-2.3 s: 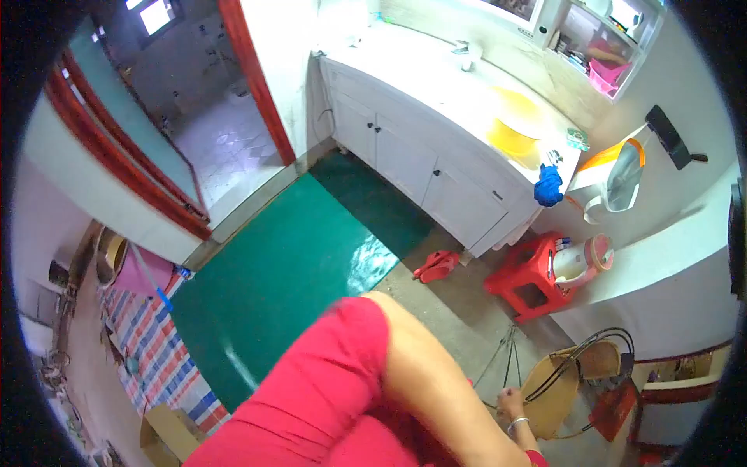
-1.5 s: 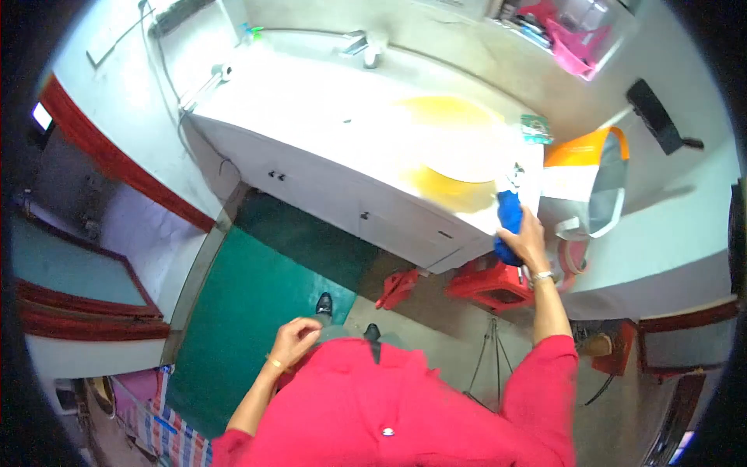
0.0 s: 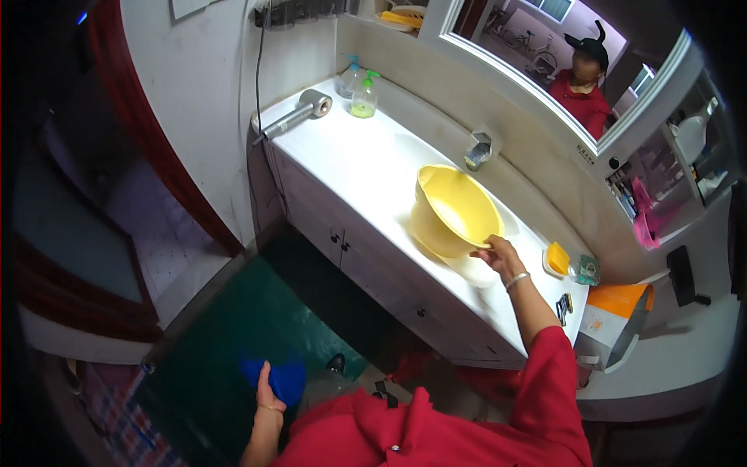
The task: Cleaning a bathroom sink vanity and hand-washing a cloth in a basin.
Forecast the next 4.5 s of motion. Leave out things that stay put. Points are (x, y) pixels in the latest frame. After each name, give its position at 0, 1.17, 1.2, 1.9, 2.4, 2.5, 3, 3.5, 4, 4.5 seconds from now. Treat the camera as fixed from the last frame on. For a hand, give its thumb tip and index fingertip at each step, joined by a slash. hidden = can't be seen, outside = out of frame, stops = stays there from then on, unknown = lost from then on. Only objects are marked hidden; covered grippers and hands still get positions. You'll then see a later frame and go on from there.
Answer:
blue cloth: (278, 381) (535, 398) (540, 402) (576, 386) (601, 311) (562, 304) (556, 277) (539, 226) (583, 218) (595, 216)
yellow plastic basin: (456, 212) (430, 195) stops
left hand: (266, 362)/(278, 356) (480, 382)/(481, 356) (487, 391)/(490, 365) (516, 365)/(520, 337) (520, 305)/(538, 282) (520, 333)/(527, 319) (496, 309)/(508, 302) (479, 227)/(487, 222) (514, 204)/(515, 199) (529, 229)/(543, 236)
right hand: (486, 238)/(478, 240) (475, 402)/(482, 382) (464, 408)/(475, 383) (548, 405)/(552, 399) (550, 338)/(556, 339) (544, 346)/(551, 345) (551, 354)/(555, 356) (548, 357)/(550, 360) stops

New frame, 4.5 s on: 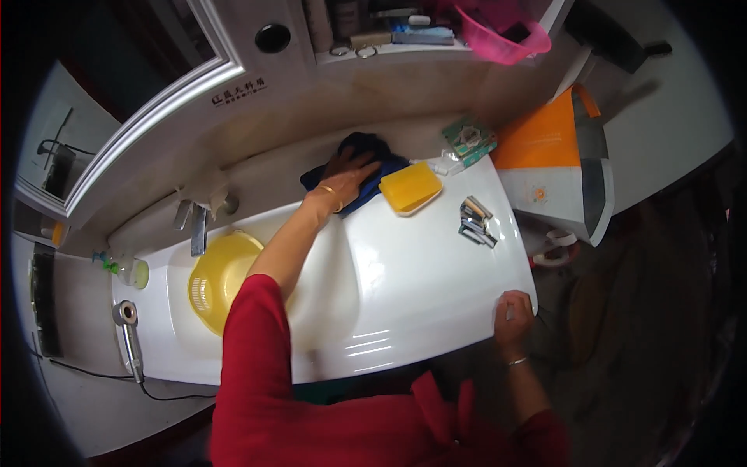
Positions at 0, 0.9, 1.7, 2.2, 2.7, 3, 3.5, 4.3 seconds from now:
blue cloth: (356, 170) (452, 291) (484, 266) (440, 329) (374, 343) (230, 370) (291, 357) (215, 366)
left hand: (351, 180)/(376, 164) (496, 297)/(507, 275) (521, 253)/(525, 238) (432, 352)/(422, 329) (396, 362)/(382, 348) (224, 375)/(213, 365) (300, 359)/(291, 344) (213, 370)/(203, 357)
right hand: (503, 299)/(506, 302) (514, 306)/(514, 300) (540, 328)/(537, 322) (540, 292)/(539, 282) (520, 291)/(517, 285) (529, 289)/(524, 288) (541, 280)/(536, 281) (538, 276)/(534, 277)

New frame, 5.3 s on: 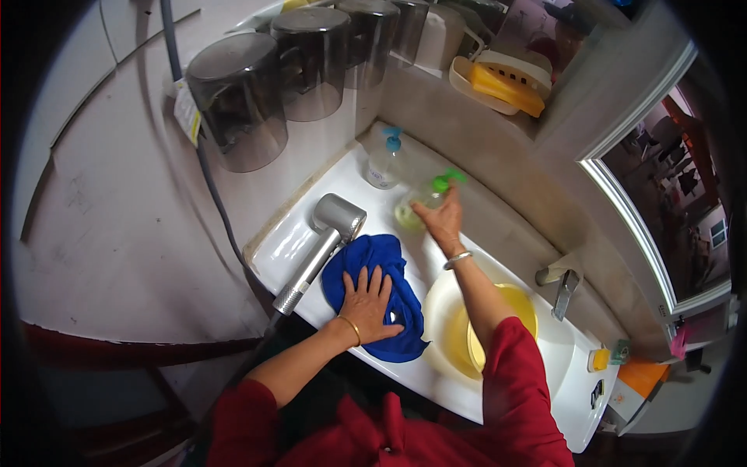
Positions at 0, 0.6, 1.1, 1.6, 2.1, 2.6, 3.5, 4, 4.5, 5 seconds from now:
blue cloth: (376, 297) (437, 215) (380, 285) (370, 284) (343, 208) (353, 324) (387, 352) (367, 342) (376, 391) (361, 377)
soap bottle with green pump: (421, 204) (514, 282) (449, 208) (443, 204) stops
silver hair dryer: (323, 239) (323, 239) (323, 239) (331, 229) (289, 265) (327, 247) (342, 227) (330, 219) (322, 237) (322, 237)
left hand: (399, 325)/(385, 277) (454, 228)/(451, 200) (375, 313)/(376, 281) (319, 274)/(308, 248) (280, 336)/(257, 296) (306, 306)/(293, 269) (325, 269)/(318, 249) (319, 261)/(310, 235) (384, 425)/(357, 383) (382, 390)/(362, 368)
right hand: (412, 203)/(446, 180) (503, 297)/(533, 267) (437, 207)/(468, 180) (363, 325)/(362, 281) (312, 221)/(334, 190) (369, 350)/(358, 324) (411, 393)/(400, 362) (404, 386)/(382, 355) (396, 428)/(380, 395) (411, 383)/(404, 355)

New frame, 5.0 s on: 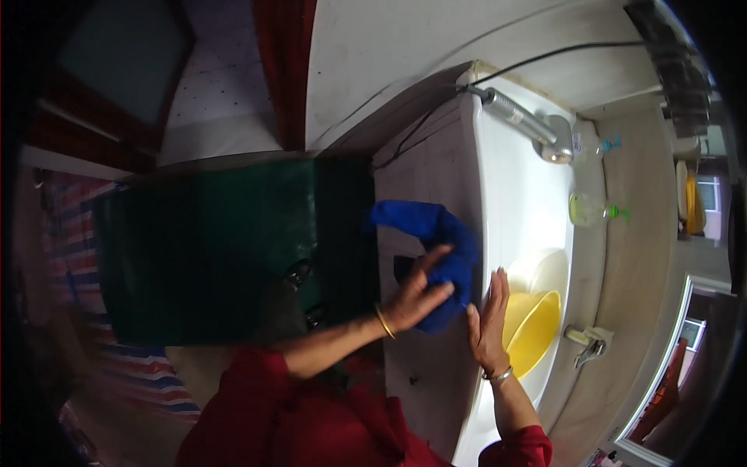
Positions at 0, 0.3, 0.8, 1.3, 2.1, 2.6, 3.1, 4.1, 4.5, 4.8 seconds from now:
blue cloth: (438, 257) (443, 164) (454, 275) (432, 248) (378, 184) (444, 177) (417, 173) (428, 183) (446, 164) (457, 226)
left hand: (449, 287)/(445, 249) (458, 167)/(446, 144) (464, 280)/(448, 247) (437, 238)/(428, 223) (384, 181)/(381, 168) (425, 178)/(429, 167) (424, 182)/(429, 167) (444, 194)/(448, 163) (462, 168)/(455, 138) (461, 244)/(480, 226)
right hand: (472, 305)/(495, 274) (479, 309)/(497, 280) (485, 311)/(503, 282) (500, 320)/(524, 296) (510, 348)/(544, 323) (486, 327)/(509, 295) (495, 339)/(520, 312) (488, 317)/(512, 289) (483, 307)/(503, 281) (483, 310)/(504, 284)

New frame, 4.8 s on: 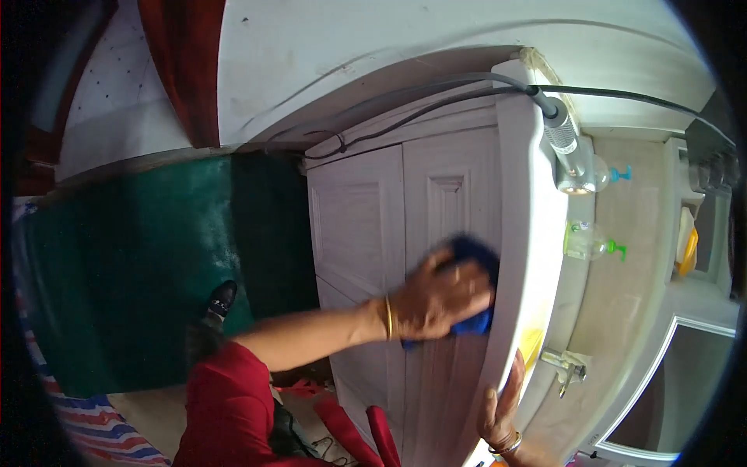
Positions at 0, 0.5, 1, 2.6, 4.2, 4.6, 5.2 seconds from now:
blue cloth: (455, 286) (422, 162) (340, 167) (338, 344) (338, 345) (330, 311) (335, 322)
left hand: (458, 307)/(493, 293) (442, 162)/(425, 110) (342, 151)/(324, 139) (342, 339)/(329, 332) (346, 354)/(333, 336) (338, 322)/(324, 304) (351, 322)/(332, 314)
right hand: (490, 390)/(510, 355) (496, 405)/(522, 371) (506, 433)/(524, 413) unknown

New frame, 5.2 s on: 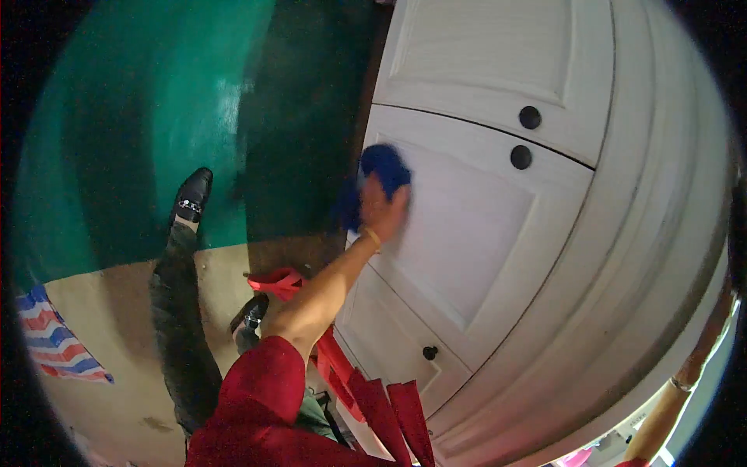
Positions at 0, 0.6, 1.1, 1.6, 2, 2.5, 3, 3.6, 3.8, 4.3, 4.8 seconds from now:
blue cloth: (376, 186) (390, 206) (605, 179) (607, 65) (507, 380) (526, 380) (500, 392) (586, 276) (655, 163) (645, 95) (458, 436)
left hand: (405, 187)/(372, 174) (398, 199)/(385, 180) (599, 251)/(602, 185) (643, 39)/outside (495, 406)/(514, 385) (524, 404)/(530, 368) (498, 420)/(504, 391) (555, 318)/(600, 301) (631, 188)/(671, 182) (693, 75)/(688, 63) (461, 453)/(478, 432)

